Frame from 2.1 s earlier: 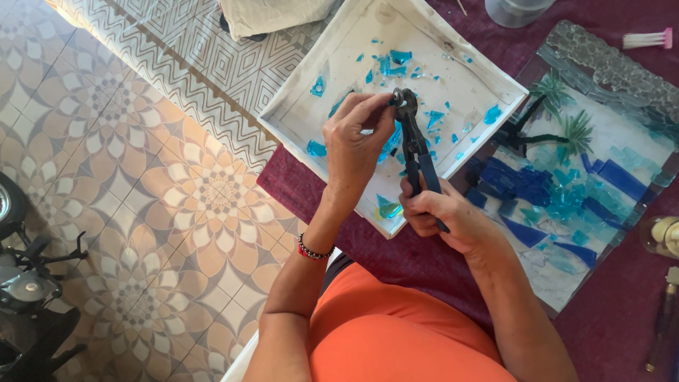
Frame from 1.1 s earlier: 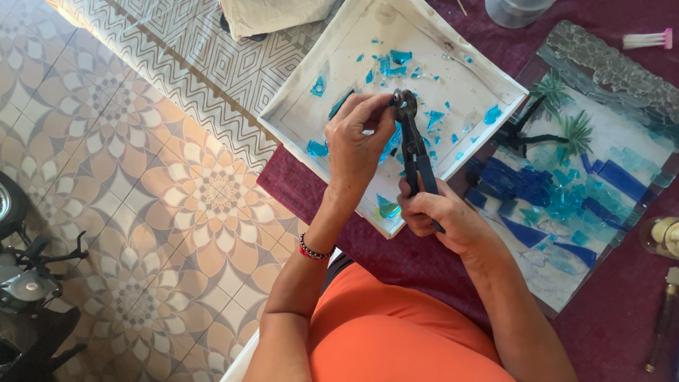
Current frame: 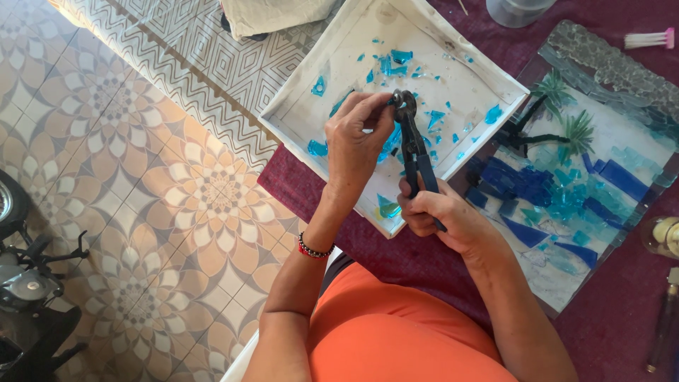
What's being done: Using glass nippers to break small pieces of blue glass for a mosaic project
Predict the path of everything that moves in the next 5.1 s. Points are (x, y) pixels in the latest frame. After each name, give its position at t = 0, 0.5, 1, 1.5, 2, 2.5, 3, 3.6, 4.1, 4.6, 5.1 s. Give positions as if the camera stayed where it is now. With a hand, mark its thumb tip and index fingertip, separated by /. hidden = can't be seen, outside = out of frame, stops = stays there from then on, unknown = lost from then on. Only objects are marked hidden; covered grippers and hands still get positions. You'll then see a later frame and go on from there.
wheeled glass nippers with dark blue handles: (413, 143) (412, 144) (411, 144) (412, 145) (411, 145) (412, 145) (429, 133) (430, 132) (486, 115) (646, 127) (527, 122)
tiny blue glass chip: (393, 99) (392, 100) (391, 101) (390, 102) (388, 103) (389, 102) (395, 104) (394, 105) (431, 111) hidden hidden
left hand: (390, 107)/(391, 93) (390, 108)/(391, 94) (389, 109)/(391, 96) (389, 108)/(390, 96) (386, 110)/(388, 96) (387, 107)/(390, 96) (391, 114)/(394, 98) (390, 112)/(392, 96) (424, 118)/(426, 101) (507, 190)/(527, 192) (320, 134)/(342, 103)
right hand: (408, 207)/(399, 194) (408, 207)/(403, 195) (407, 208)/(400, 195) (412, 211)/(401, 194) (411, 211)/(402, 196) (408, 204)/(411, 202) (423, 196)/(411, 181) (424, 199)/(412, 181) (468, 192)/(451, 171) (574, 197)/(571, 166) (490, 193)/(485, 173)

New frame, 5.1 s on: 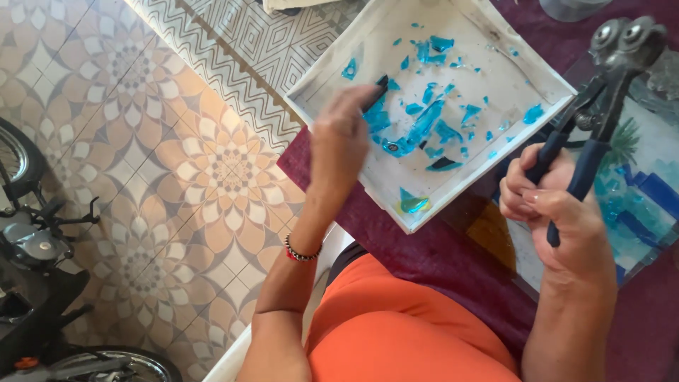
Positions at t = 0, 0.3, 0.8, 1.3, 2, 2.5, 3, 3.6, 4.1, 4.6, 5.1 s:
wheeled glass nippers with dark blue handles: (586, 125) (555, 120) (541, 125) (523, 123) (473, 138) (468, 140) (472, 141) (460, 148) (456, 146) (450, 145) (456, 143)
dark striped teal glass strip: (375, 92) (373, 91) (380, 84) (387, 82) (397, 76) (414, 72) (419, 100) (424, 103) (430, 102) (424, 104) (434, 98)
left hand: (351, 120)/(378, 89) (369, 107)/(358, 98) (377, 96)/(371, 94) (393, 95)/(380, 60) (408, 79)/(398, 71) (424, 86)/(414, 71) (421, 108)/(426, 111) (417, 115)/(428, 118) (422, 113)/(433, 118) (418, 117)/(428, 118) (387, 68)/(422, 54)
right hand: (533, 198)/(529, 175) (505, 193)/(501, 169) (494, 192)/(491, 170) (482, 195)/(480, 174) (458, 211)/(454, 197) (457, 215)/(441, 193) (455, 222)/(439, 189) (452, 231)/(426, 194) (453, 227)/(426, 198) (447, 217)/(431, 202) (424, 213)/(436, 205)

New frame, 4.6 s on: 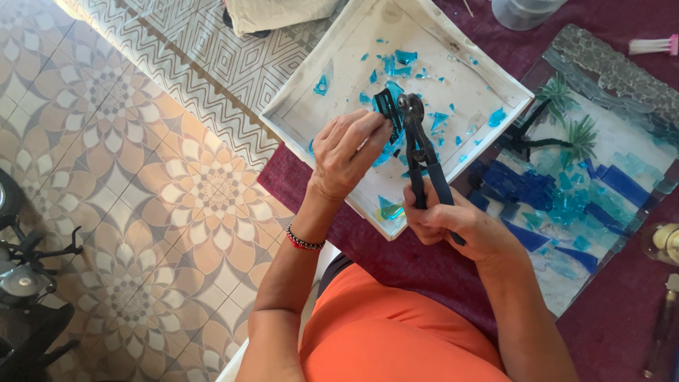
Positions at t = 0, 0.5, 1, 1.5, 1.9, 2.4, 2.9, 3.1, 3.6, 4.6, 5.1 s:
wheeled glass nippers with dark blue handles: (419, 152) (424, 149) (418, 150) (413, 151) (408, 156) (405, 154) (406, 153) (405, 153) (403, 159) (397, 164) (408, 157)
dark striped teal glass strip: (387, 115) (398, 108) (393, 110) (391, 110) (387, 112) (383, 111) (385, 111) (384, 111) (371, 114) (357, 113) (385, 93)
left hand: (384, 128)/(393, 127) (350, 83)/(385, 68) (391, 100)/(391, 114) (386, 95)/(385, 110) (382, 101)/(381, 115) (379, 98)/(381, 114) (380, 99)/(381, 114) (379, 97)/(380, 114) (388, 92)/(374, 108) (382, 105)/(358, 112) (353, 93)/(364, 110)
right hand: (422, 220)/(405, 207) (399, 218)/(410, 210) (392, 215)/(384, 204) (394, 203)/(391, 201) (389, 217)/(385, 202) (399, 223)/(387, 205) (396, 218)/(389, 201) (395, 219)/(387, 199) (409, 233)/(381, 211) (407, 230)/(398, 221) (404, 227)/(390, 208)

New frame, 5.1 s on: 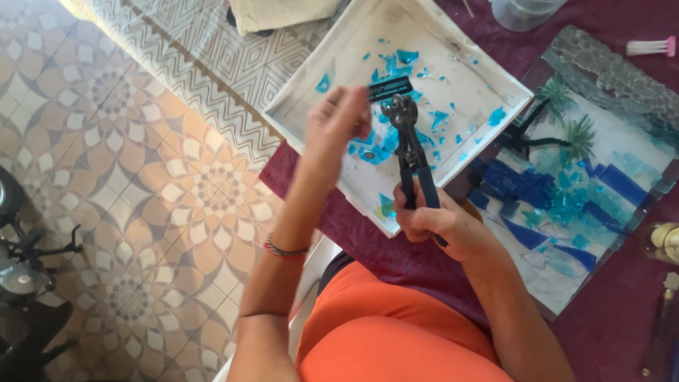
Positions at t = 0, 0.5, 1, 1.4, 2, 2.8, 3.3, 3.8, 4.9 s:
wheeled glass nippers with dark blue handles: (411, 153) (408, 154) (407, 154) (407, 153) (410, 152) (408, 154) (444, 132) (475, 123) (466, 125)
dark striped teal glass strip: (388, 89) (384, 91) (384, 91) (382, 89) (385, 90) (368, 91) (361, 98) (379, 90) (391, 83)
left hand: (357, 88)/(368, 106) (377, 89)/(382, 109) (375, 88)/(382, 107) (377, 86)/(385, 106) (379, 88)/(387, 107) (379, 86)/(385, 108) (378, 95)/(364, 117) (378, 89)/(381, 110) (386, 88)/(390, 105)
right hand: (407, 222)/(393, 203) (400, 219)/(391, 204) (398, 214)/(396, 202) (403, 218)/(390, 199) (408, 219)/(393, 200) (401, 218)/(401, 204) (422, 201)/(420, 183) (446, 187)/(442, 169) (438, 187)/(433, 171)

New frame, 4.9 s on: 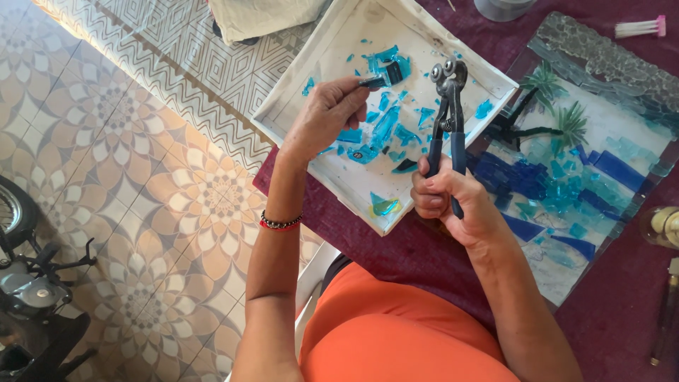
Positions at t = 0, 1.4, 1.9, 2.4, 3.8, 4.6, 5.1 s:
wheeled glass nippers with dark blue handles: (449, 120) (457, 117) (432, 132) (426, 135) (438, 129) (443, 124) (433, 131)
dark striped teal glass strip: (372, 83) (397, 65) (391, 80) (399, 82) (378, 81) (376, 84) (397, 67)
left hand: (367, 88)/(373, 105) (409, 75)/(403, 69) (387, 77)/(390, 69) (392, 83)/(394, 71) (380, 90)/(387, 84) (382, 84)/(387, 65) (385, 81)/(384, 60)
right hand: (425, 183)/(420, 167) (432, 181)/(430, 170) (422, 203)/(412, 186) (421, 208)/(405, 186) (424, 201)/(412, 181) (427, 193)/(416, 176) (424, 202)/(413, 185)

